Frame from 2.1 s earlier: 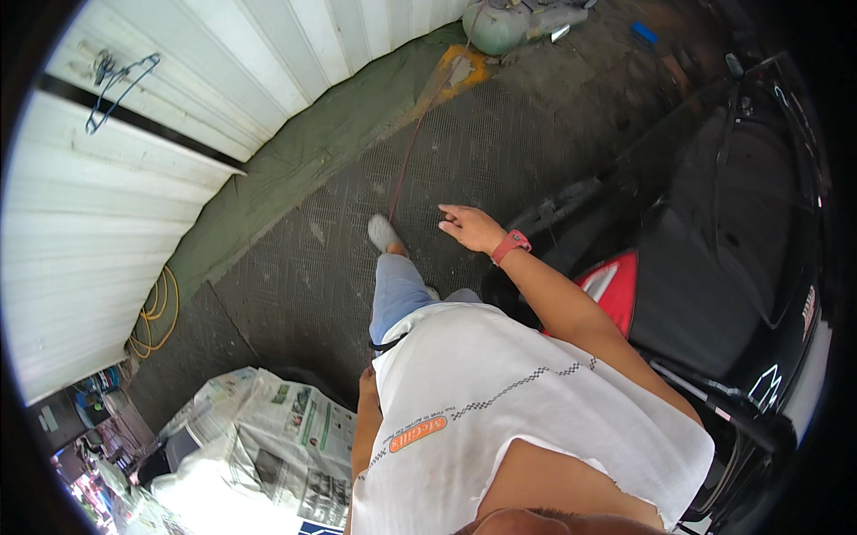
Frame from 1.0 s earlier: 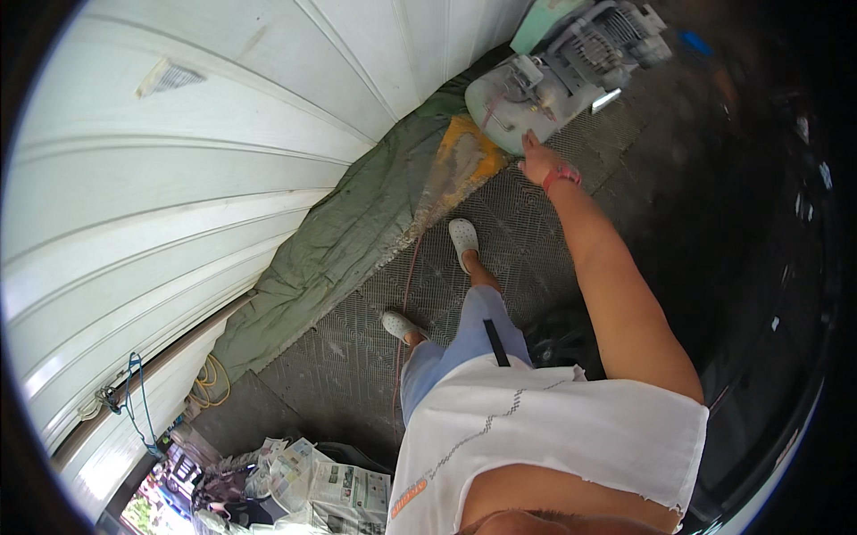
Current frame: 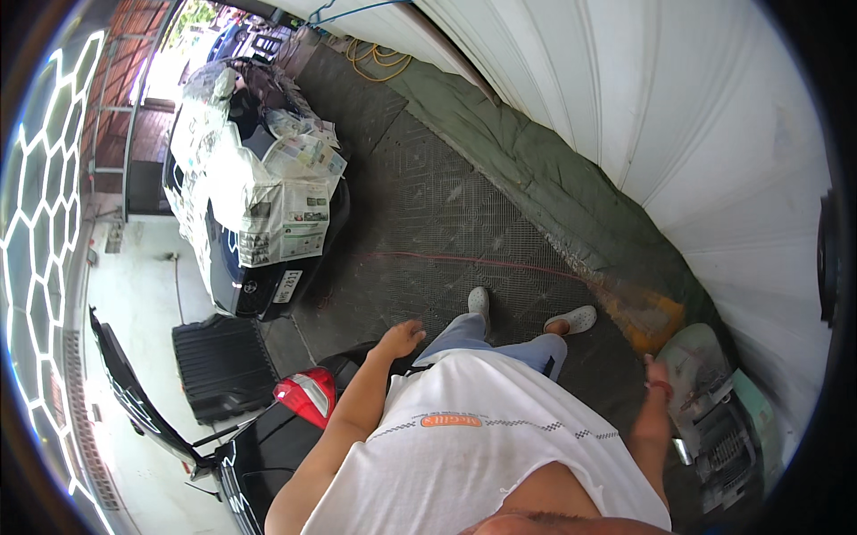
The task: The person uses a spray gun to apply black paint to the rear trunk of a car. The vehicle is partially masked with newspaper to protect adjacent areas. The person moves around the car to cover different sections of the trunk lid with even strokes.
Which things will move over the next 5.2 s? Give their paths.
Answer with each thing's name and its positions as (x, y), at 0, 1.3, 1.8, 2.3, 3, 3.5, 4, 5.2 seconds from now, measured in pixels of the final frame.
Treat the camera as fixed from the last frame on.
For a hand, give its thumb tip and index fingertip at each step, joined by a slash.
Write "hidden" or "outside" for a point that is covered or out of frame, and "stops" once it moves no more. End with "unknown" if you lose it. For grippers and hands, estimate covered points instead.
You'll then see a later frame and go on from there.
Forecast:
left hand: (424, 333)/(419, 323) (378, 276)/(382, 281) (351, 191)/(354, 195) (309, 137)/(314, 143) (314, 111)/(318, 115) (287, 83)/(289, 85) (292, 83)/(295, 86) (279, 65)/(282, 67)
right hand: (647, 355)/(657, 359) (478, 184)/(498, 183) (366, 78)/(377, 72) (412, 105)/(423, 107) (316, 29)/(324, 26) (348, 50)/(357, 49) (314, 30)/(322, 28) (299, 32)/(304, 31)

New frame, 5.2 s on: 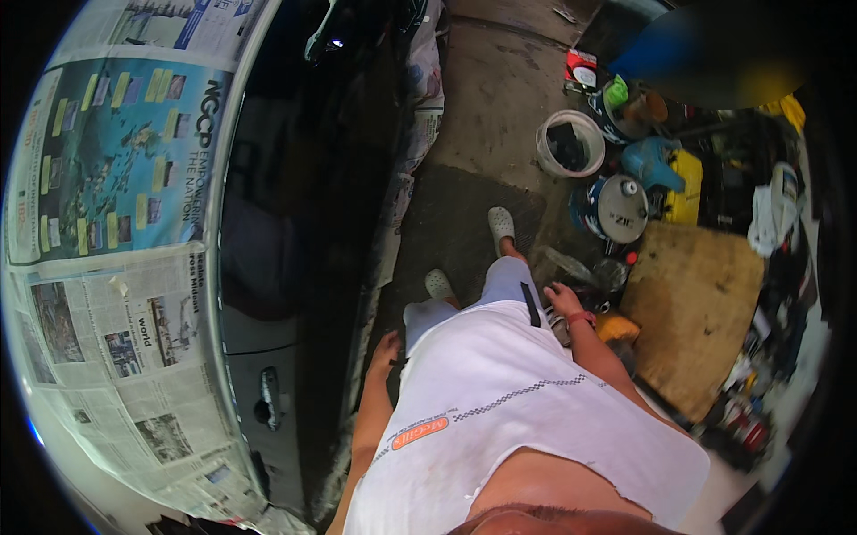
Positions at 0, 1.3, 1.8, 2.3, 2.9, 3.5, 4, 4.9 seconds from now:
left hand: (398, 340)/(397, 331) (498, 376)/(487, 366) (504, 386)/(500, 380) (497, 431)/(495, 427) (477, 462)/(478, 456) (452, 504)/(453, 499) (419, 525)/(421, 520) (412, 509)/(401, 508)
right hand: (544, 290)/(554, 283) (522, 159)/(521, 153) (480, 223)/(484, 212) (416, 342)/(408, 322) (380, 452)/(374, 440) (362, 476)/(356, 464) (366, 498)/(364, 488) (291, 510)/(292, 508)

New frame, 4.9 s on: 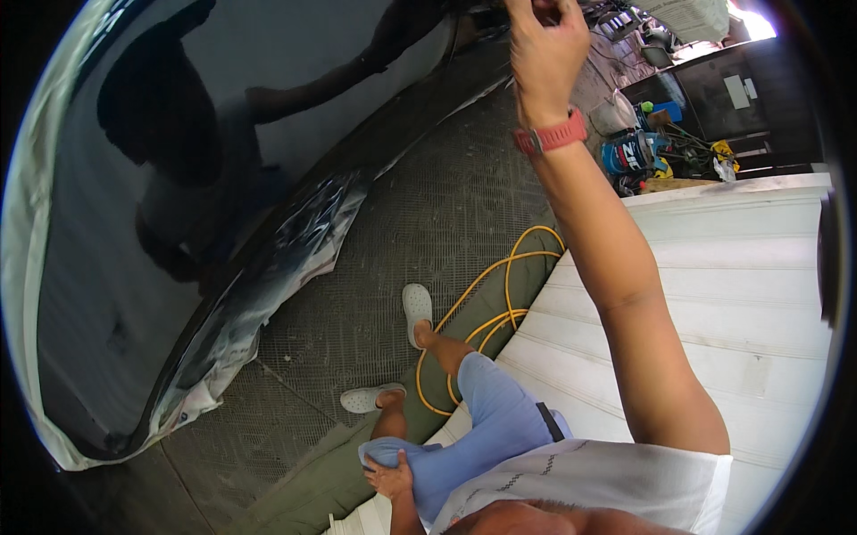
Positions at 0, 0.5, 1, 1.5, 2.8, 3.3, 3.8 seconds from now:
left hand: (404, 453)/(361, 458) (411, 449)/(367, 455) (414, 454)/(371, 460) (418, 453)/(375, 463) (424, 454)/(382, 470) (427, 457)/(381, 470) (424, 451)/(384, 462)

